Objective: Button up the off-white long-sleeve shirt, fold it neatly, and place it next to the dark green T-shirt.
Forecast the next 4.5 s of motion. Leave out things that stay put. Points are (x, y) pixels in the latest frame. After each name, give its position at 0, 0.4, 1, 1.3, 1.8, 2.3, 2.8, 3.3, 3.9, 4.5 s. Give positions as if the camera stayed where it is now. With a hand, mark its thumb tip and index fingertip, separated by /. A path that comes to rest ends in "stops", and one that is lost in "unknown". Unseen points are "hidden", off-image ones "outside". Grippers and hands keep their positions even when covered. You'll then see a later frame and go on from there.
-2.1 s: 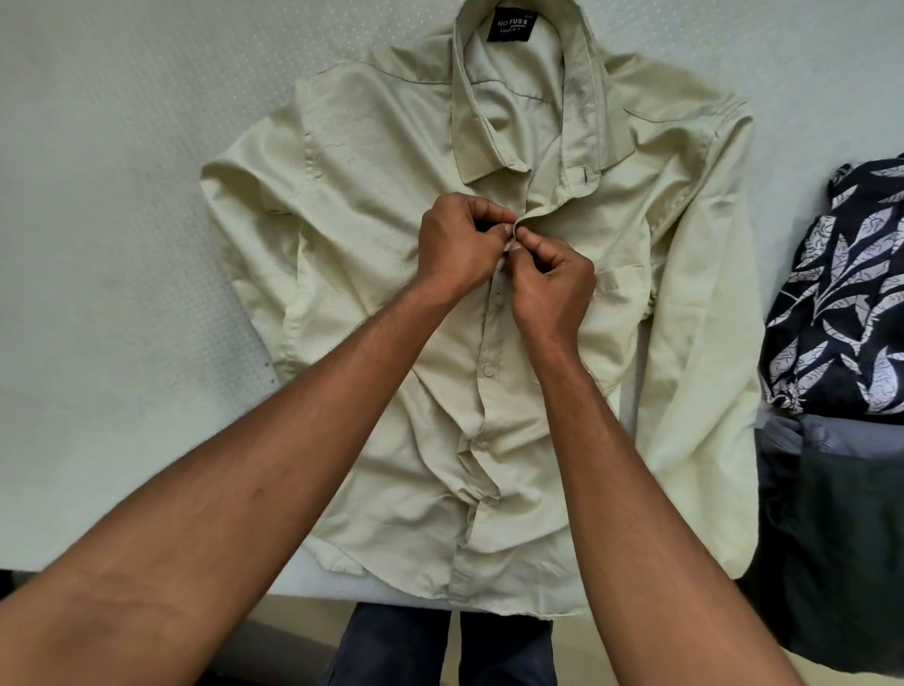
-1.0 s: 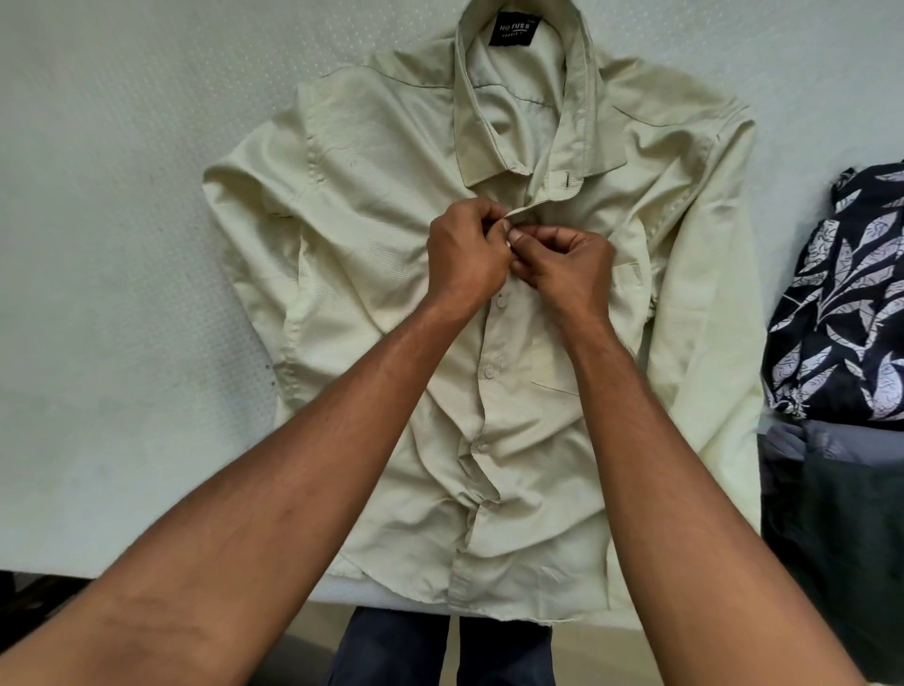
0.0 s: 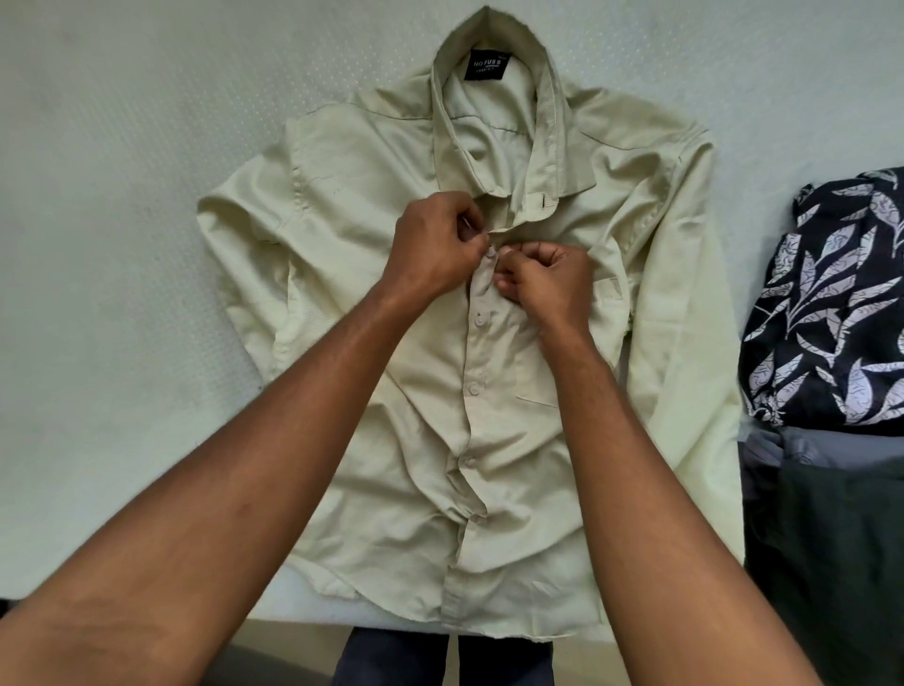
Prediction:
left hand: (485, 226)/(480, 222) (489, 170)/(485, 157) (471, 150)/(472, 146) (477, 206)/(476, 201) (486, 191)/(486, 176) (483, 190)/(484, 194) (480, 200)/(483, 207) (482, 197)/(479, 206) (476, 181)/(481, 197) (487, 170)/(482, 198)
right hand: (505, 244)/(503, 255) (547, 176)/(550, 190) (493, 188)/(497, 190) (494, 191)/(498, 191) (493, 195)/(497, 195) (494, 190)/(498, 199) (498, 198)/(495, 199) (500, 207)/(507, 192) (490, 197)/(491, 197) (482, 200)/(500, 185)

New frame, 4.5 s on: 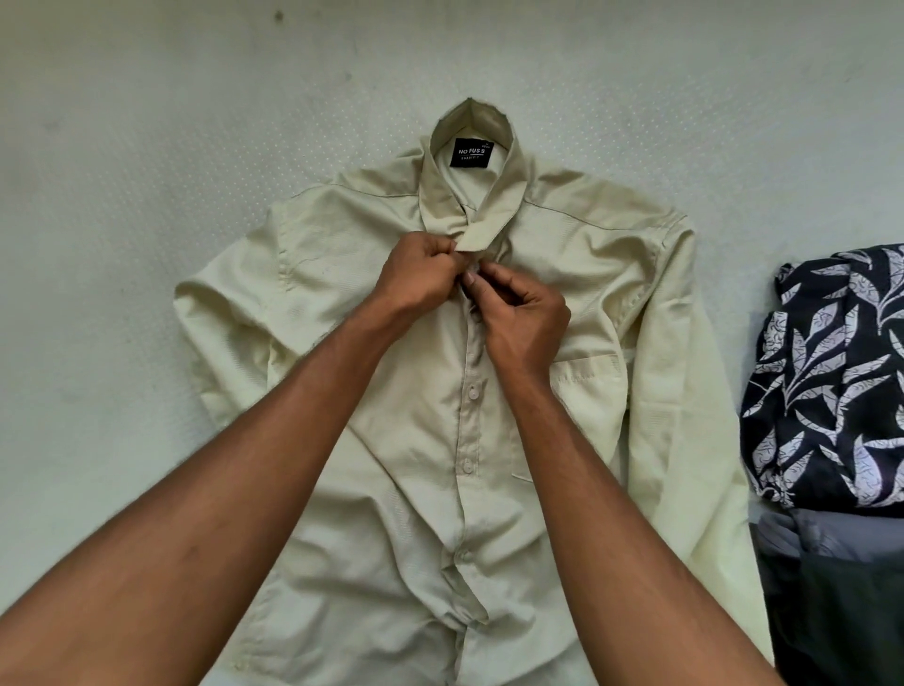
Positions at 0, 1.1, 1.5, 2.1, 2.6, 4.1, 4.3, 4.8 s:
off-white long-sleeve shirt: (469, 430) (469, 430) (470, 431) (465, 434) (466, 433) (478, 334) (490, 301) (477, 320)
left hand: (475, 250)/(471, 277) (466, 263)/(479, 267) (466, 262)/(479, 266) (476, 283)/(480, 293) (475, 278)/(481, 289) (271, 18)/outside (321, 65)/outside (329, 559)/(280, 552)
right hand: (471, 279)/(488, 263) (484, 277)/(484, 268) (479, 277)/(479, 270) (484, 292)/(488, 285) (488, 291)/(488, 280) (683, 11)/(692, 34) outside (582, 567)/(645, 531)

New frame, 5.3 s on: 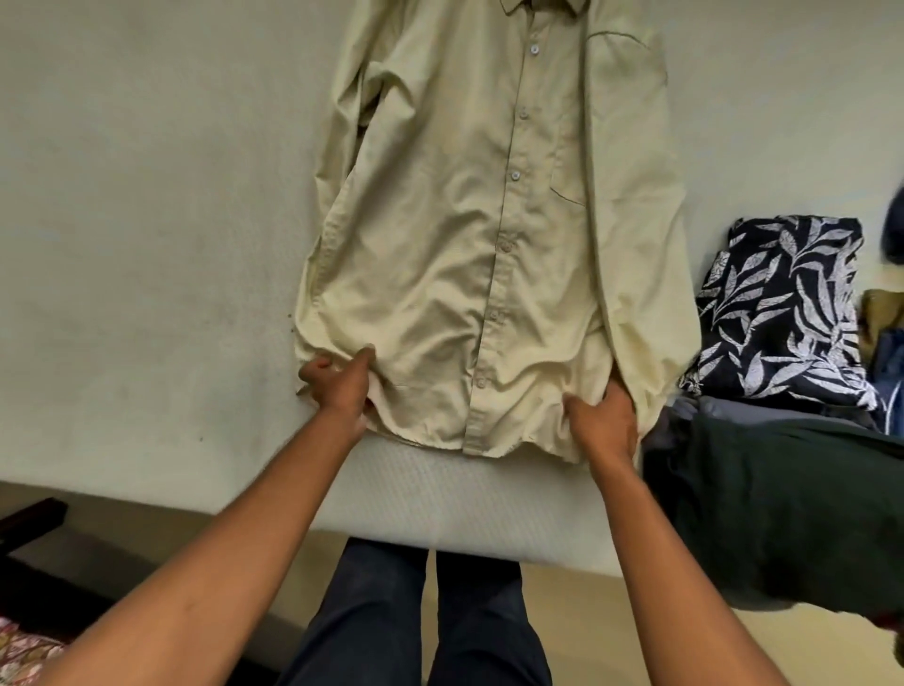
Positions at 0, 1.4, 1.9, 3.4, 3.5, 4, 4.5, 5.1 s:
off-white long-sleeve shirt: (497, 226) (460, 221) (461, 219) (427, 215) (433, 217) (417, 229) (459, 248) (469, 232)
left hand: (368, 356)/(343, 355) (512, 379)/(522, 376) (372, 340)/(356, 346) (254, 324)/(216, 281) (255, 336)/(218, 284) (161, 303)/(168, 280) (534, 368)/(480, 347) (606, 402)/(566, 314)
right hand: (564, 398)/(588, 380) (505, 279)/(502, 297) (430, 297)/(435, 297) (317, 115)/(336, 139) (304, 144)/(329, 149) (315, 116)/(325, 83) (529, 167)/(541, 144) (607, 119)/(617, 124)

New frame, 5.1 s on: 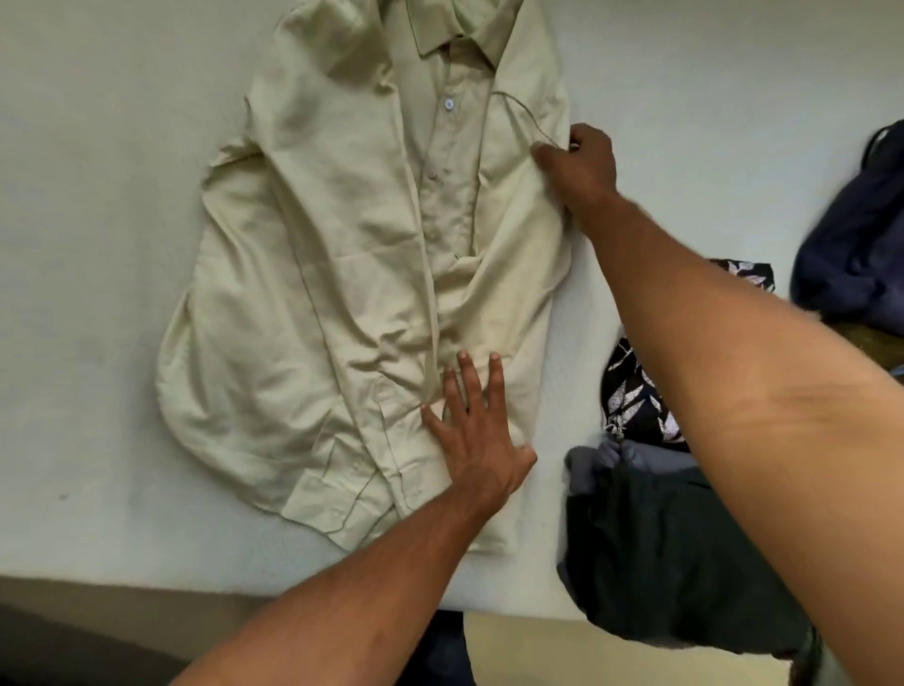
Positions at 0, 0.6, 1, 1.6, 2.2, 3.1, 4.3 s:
off-white long-sleeve shirt: (388, 262) (386, 275) (361, 266) (267, 215) (281, 234) (272, 419) (293, 345)
left hand: (533, 446)/(492, 355) (509, 444)/(485, 369) (383, 418)/(417, 385) (161, 349)/(178, 336) (200, 400)/(205, 370) (220, 602)/(206, 540) (307, 332)/(295, 270)
right hand: (536, 148)/(547, 153) (541, 176)/(547, 165) (569, 145)/(558, 143) (244, 100)/(237, 51) (260, 414)/(290, 405) (309, 602)/(353, 532) (304, 322)/(322, 274)

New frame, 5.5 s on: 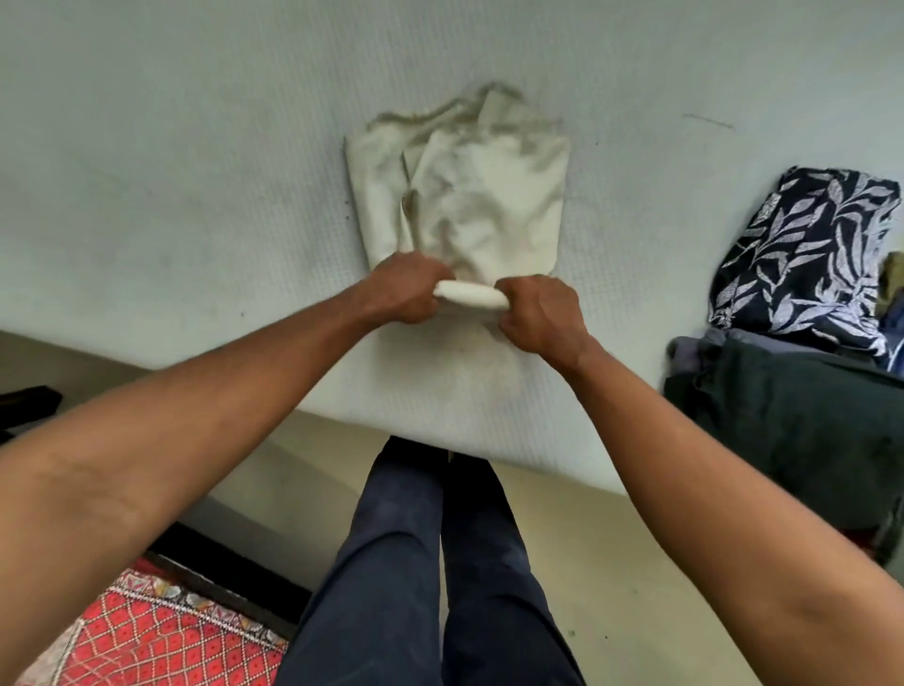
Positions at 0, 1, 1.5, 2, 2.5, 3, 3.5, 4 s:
off-white long-sleeve shirt: (459, 205) (443, 249) (442, 250) (451, 256) (795, 375) outside outside outside
left hand: (428, 306)/(444, 296) (456, 305)/(458, 256) (429, 360)/(437, 281) (420, 317)/(448, 271) (606, 316)/(621, 309) outside (770, 531)/(800, 462) (827, 450)/(829, 389)
right hand: (505, 322)/(500, 311) (465, 296)/(476, 256) (465, 369)/(460, 303) (486, 324)/(472, 279) (705, 346)/(677, 323) outside (818, 525)/(844, 467) (837, 437)/(876, 395)

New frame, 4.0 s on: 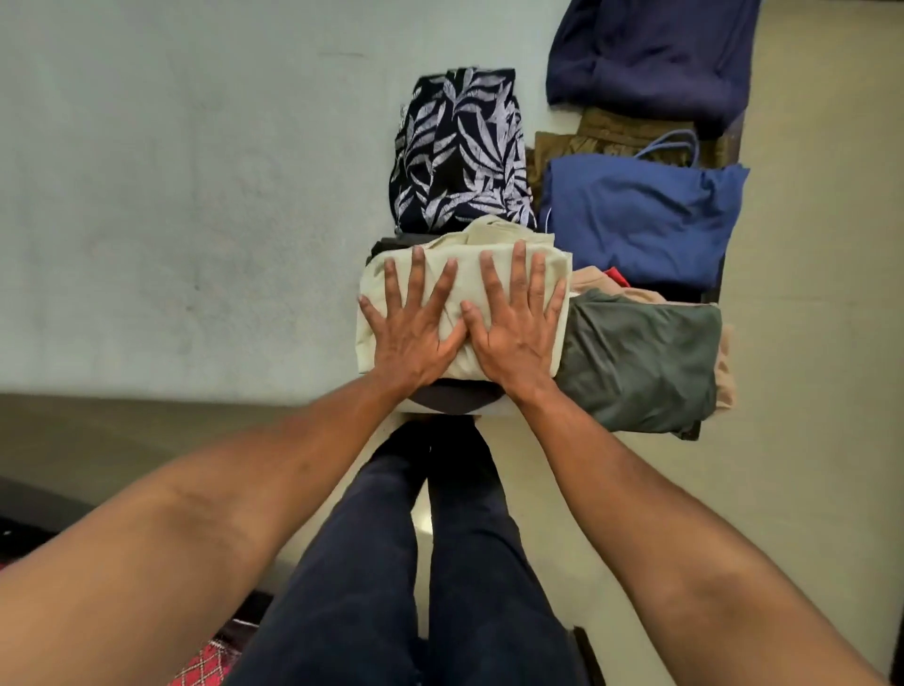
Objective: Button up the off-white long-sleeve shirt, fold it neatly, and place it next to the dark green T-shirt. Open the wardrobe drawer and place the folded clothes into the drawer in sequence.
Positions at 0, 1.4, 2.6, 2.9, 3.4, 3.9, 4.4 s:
off-white long-sleeve shirt: (463, 300) (820, 344) hidden hidden hidden hidden hidden
left hand: (466, 317)/(447, 261) outside outside outside outside outside outside
right hand: (471, 302)/(495, 256) outside outside outside outside outside outside

